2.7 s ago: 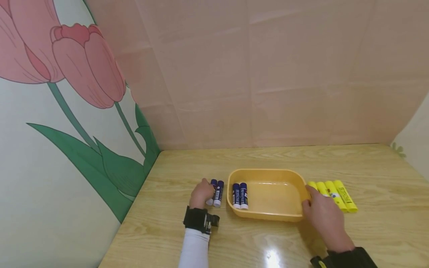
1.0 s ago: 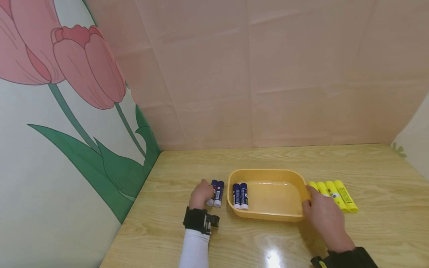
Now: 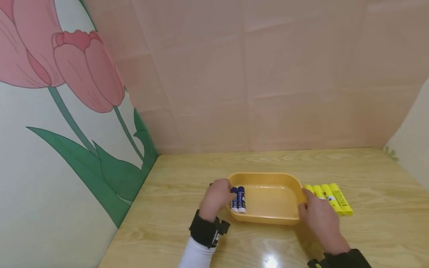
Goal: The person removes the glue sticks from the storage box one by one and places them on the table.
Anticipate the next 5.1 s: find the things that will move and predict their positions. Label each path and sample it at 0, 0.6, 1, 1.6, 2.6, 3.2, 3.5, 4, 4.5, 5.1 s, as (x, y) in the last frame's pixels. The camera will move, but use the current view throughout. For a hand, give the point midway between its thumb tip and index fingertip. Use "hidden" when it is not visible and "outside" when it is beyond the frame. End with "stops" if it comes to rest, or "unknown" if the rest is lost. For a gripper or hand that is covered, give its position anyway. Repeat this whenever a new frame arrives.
blue glue stick with white base: (241, 199) (241, 199) hidden hidden hidden (245, 190) (240, 189) (234, 188) (228, 189) (224, 189)
left hand: (244, 195) (254, 202) (253, 201) (257, 197) (260, 193) (260, 182) (256, 180) (250, 179) (244, 181) (240, 181)

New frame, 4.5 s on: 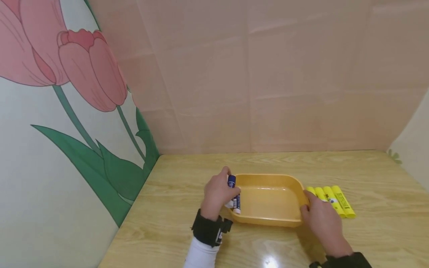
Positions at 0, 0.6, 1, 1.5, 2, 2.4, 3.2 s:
blue glue stick with white base: (231, 190) (226, 189) (216, 188) (210, 188) (206, 190) (204, 193) (204, 195)
left hand: (246, 182) (242, 182) (231, 180) (224, 180) (219, 182) (217, 184) (212, 187)

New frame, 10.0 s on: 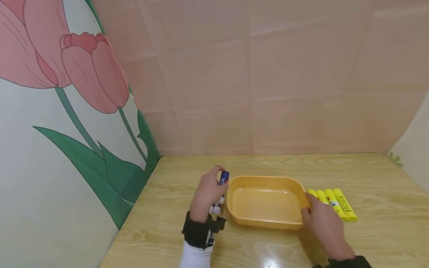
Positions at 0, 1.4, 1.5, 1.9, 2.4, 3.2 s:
blue glue stick with white base: (223, 186) (197, 195) stops
left hand: (237, 177) (211, 186) stops

